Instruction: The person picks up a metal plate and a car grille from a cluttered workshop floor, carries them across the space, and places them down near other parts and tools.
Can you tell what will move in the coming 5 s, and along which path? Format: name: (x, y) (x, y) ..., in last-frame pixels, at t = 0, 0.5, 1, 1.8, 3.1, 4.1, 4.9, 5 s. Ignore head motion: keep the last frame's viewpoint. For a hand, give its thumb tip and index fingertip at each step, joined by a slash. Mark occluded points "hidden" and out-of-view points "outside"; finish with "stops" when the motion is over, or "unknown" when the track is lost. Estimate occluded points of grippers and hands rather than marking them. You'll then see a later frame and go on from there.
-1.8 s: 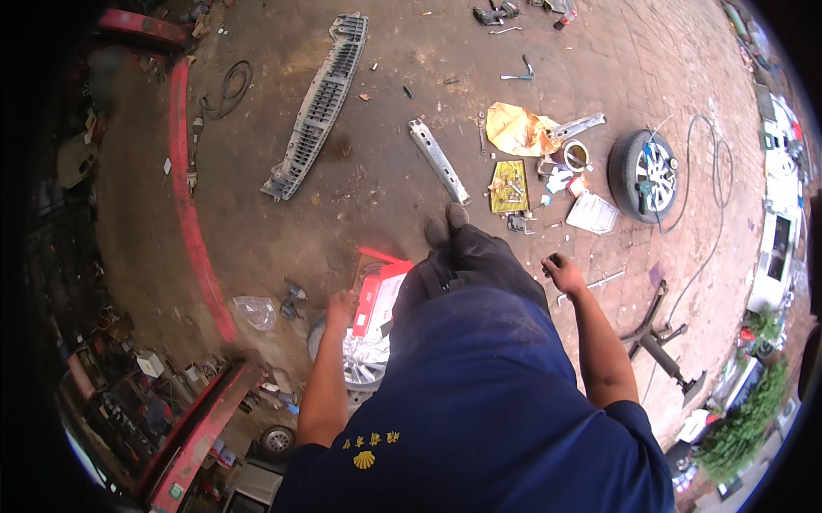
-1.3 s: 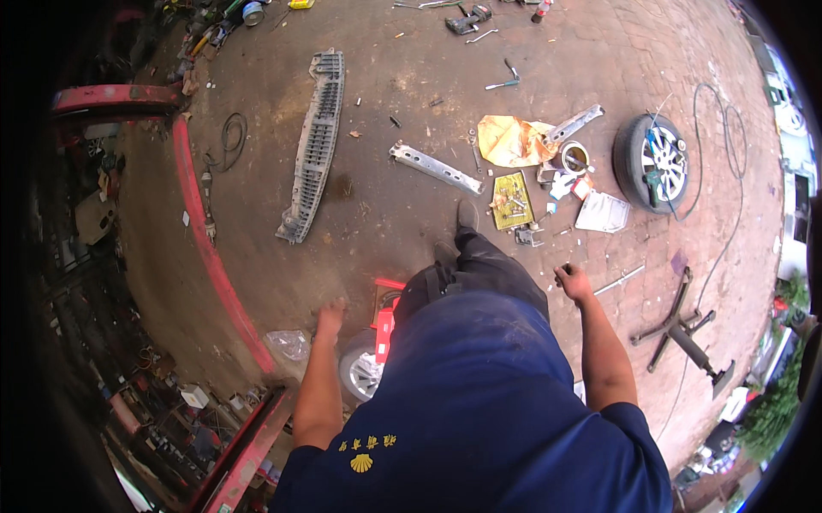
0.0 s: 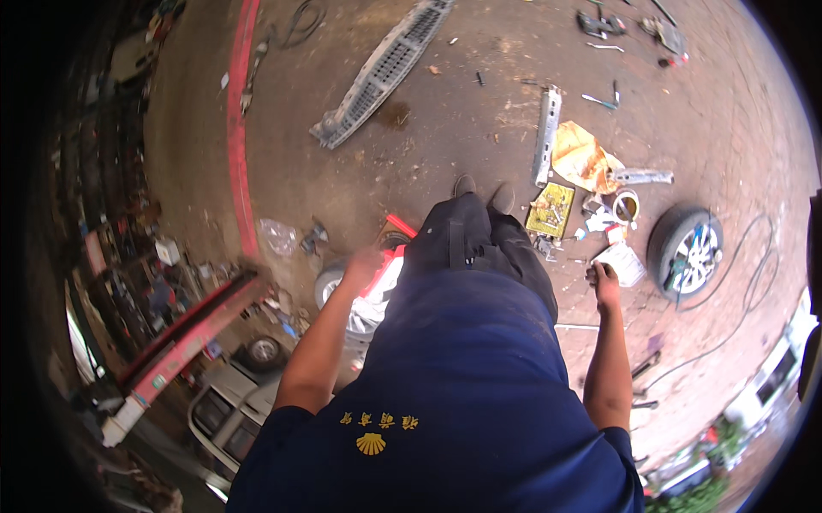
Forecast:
left hand: (383, 255)/(385, 258) (410, 330)/(416, 330) (436, 347)/(439, 344) (440, 360)/(446, 357) (366, 323)/(372, 319) (371, 321)/(380, 317) (307, 312)/(313, 307) (308, 309)/(316, 305)
right hand: (596, 262)/(591, 268) (572, 192)/(573, 198) (553, 166)/(559, 171) (465, 158)/(474, 160) (338, 110)/(348, 108) (341, 132)/(352, 128) (315, 165)/(323, 161) (307, 161)/(319, 158)

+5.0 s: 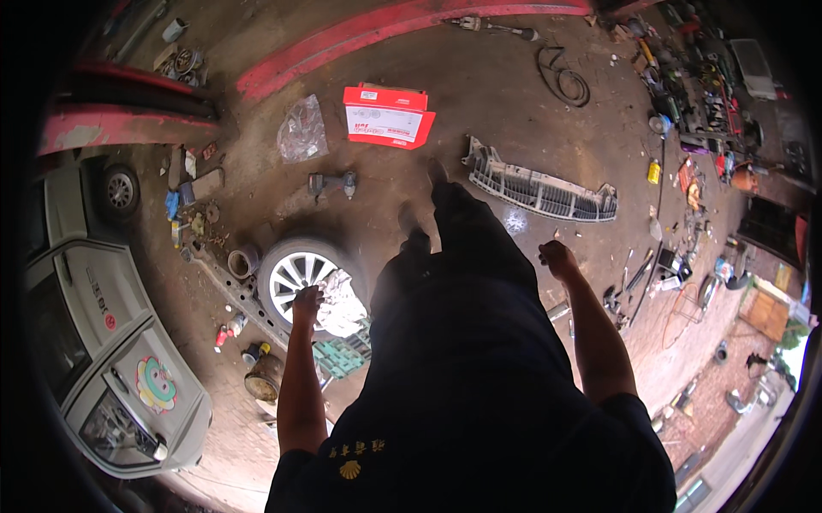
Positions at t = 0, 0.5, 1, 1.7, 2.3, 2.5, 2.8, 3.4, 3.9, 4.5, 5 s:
long gray plastic car grille: (537, 191) (537, 191) (537, 191) (537, 191) (537, 191) (537, 191) (537, 191) (537, 191) (537, 191) (561, 210) (578, 221)
left hand: (313, 287)/(318, 287) (337, 308)/(341, 311) (305, 266)/(309, 270) (315, 248)/(314, 253) (326, 211)/(321, 214) (367, 179)/(357, 182) (407, 128)/(399, 131) (332, 131)/(324, 134) (258, 188)/(250, 195) (498, 125)/(496, 117) (526, 212)/(503, 200)
right hand: (539, 247)/(539, 253) (548, 246)/(552, 252) (539, 268)/(540, 273) (511, 336)/(509, 341) (443, 373)/(436, 375) (437, 371)/(429, 372) (444, 322)/(435, 322) (462, 249)/(454, 256) (471, 190)/(458, 196) (528, 220)/(508, 218) (548, 258)/(529, 268)

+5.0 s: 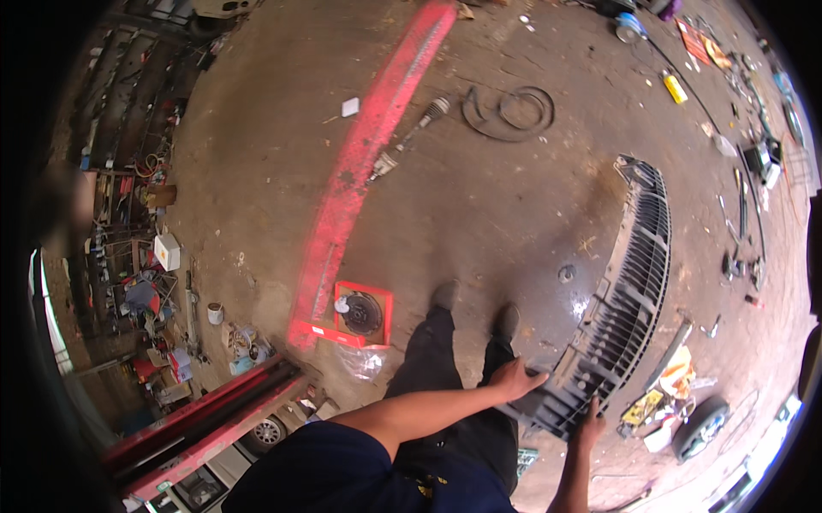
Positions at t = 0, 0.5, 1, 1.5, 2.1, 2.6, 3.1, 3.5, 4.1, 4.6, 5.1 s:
long gray plastic car grille: (628, 301) (365, 88) (301, 92) (301, 92) (301, 92) (301, 92) hidden hidden hidden hidden hidden
left hand: (544, 374)/(523, 363) (292, 208)/(286, 213) (350, 348)/(344, 343) (384, 211)/(377, 214) (484, 346)/(460, 339) (581, 357)/(572, 349) (624, 451)/(623, 438) (654, 421)/(650, 410) (669, 406)/(662, 401) (679, 402)/(671, 397) (673, 410)/(667, 405)
right hand: (595, 395)/(581, 410) (367, 237)/(394, 229) (542, 378)/(556, 375) (500, 482)/(498, 478) (437, 489)/(430, 485) (473, 506)/(467, 499) (523, 506)/(516, 503) outside/(563, 512) (589, 512)/(581, 510) (588, 511)/(579, 510) outside

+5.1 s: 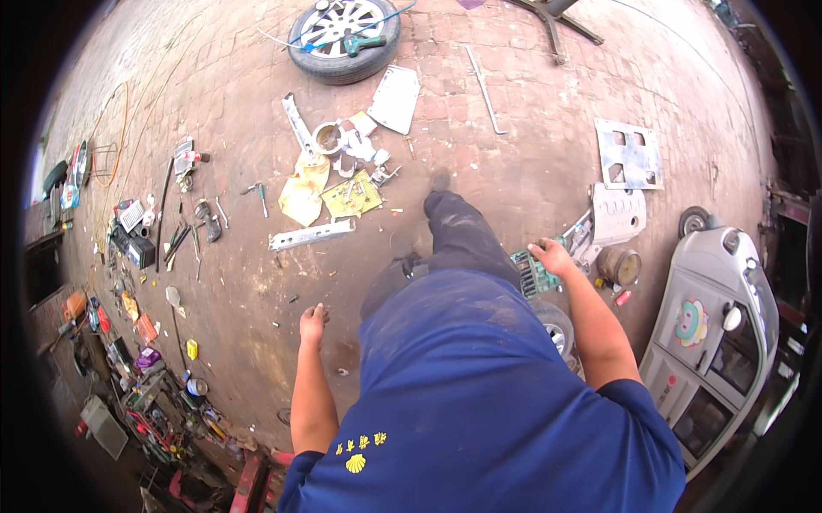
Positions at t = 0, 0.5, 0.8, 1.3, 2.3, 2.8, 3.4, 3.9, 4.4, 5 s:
transmission jack with square metal top plate: (559, 8) (559, 8) (559, 8) (559, 8) (559, 8) (559, 8) (559, 8) (559, 8) outside outside
left hand: (320, 304)/(324, 309) (344, 257)/(345, 267) (400, 159)/(394, 168) (356, 143)/(358, 153) (430, 16)/(425, 27) outside outside outside outside outside
right hand: (530, 247)/(536, 249) (551, 195)/(551, 202) (600, 156)/(597, 166) (570, 139)/(573, 148) (587, 31)/(584, 38) (599, 96)/(597, 108) (586, 3)/(584, 14) outside outside outside

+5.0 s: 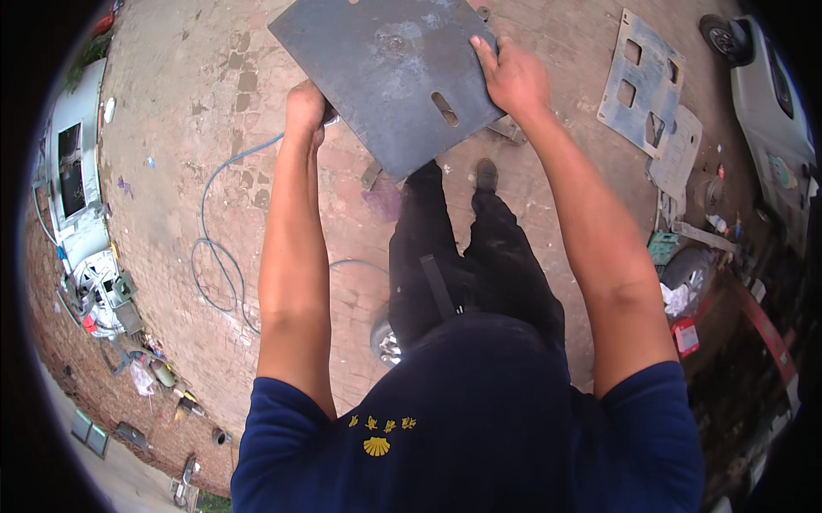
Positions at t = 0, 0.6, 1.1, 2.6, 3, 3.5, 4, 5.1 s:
transmission jack with square metal top plate: (392, 71) (370, 84) (415, 114) (463, 253) (470, 271) (513, 298) (565, 295) (588, 331)
left hand: (325, 76)/(336, 84) (309, 81)/(317, 84) (326, 113)/(338, 119) (467, 336)/(462, 324) (476, 337)/(476, 326) (521, 364)/(523, 360) (566, 362)/(568, 359) (590, 385)/(589, 379)
right hand: (474, 44)/(501, 58) (477, 40)/(492, 56) (513, 93)/(528, 88) (567, 295)/(569, 283) (561, 312)/(565, 302) (595, 329)/(593, 319) (628, 327)/(624, 317) (642, 361)/(643, 352)

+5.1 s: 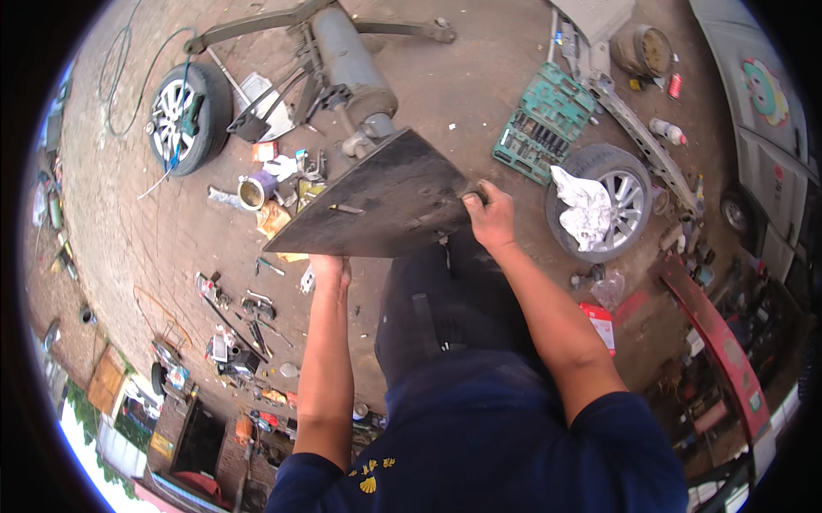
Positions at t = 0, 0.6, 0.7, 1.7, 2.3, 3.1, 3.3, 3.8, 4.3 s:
transmission jack with square metal top plate: (375, 147) (394, 102) (395, 95) (489, 159) (465, 219) (432, 230) (403, 235) (408, 261) (403, 284)
left hand: (320, 221)/(327, 213) (341, 201)/(348, 191) (357, 197)/(363, 189) (450, 250)/(449, 240) (399, 294)/(391, 283) (366, 287)/(364, 274) (321, 278)/(323, 264) (337, 301)/(340, 306) (336, 325)/(339, 328)
right hand: (461, 193)/(478, 193) (490, 138)/(502, 142) (502, 127)/(512, 130) (579, 197)/(573, 197) (522, 278)/(522, 268) (486, 293)/(490, 285) (439, 307)/(447, 304) (444, 323)/(443, 315) (439, 346)/(442, 338)

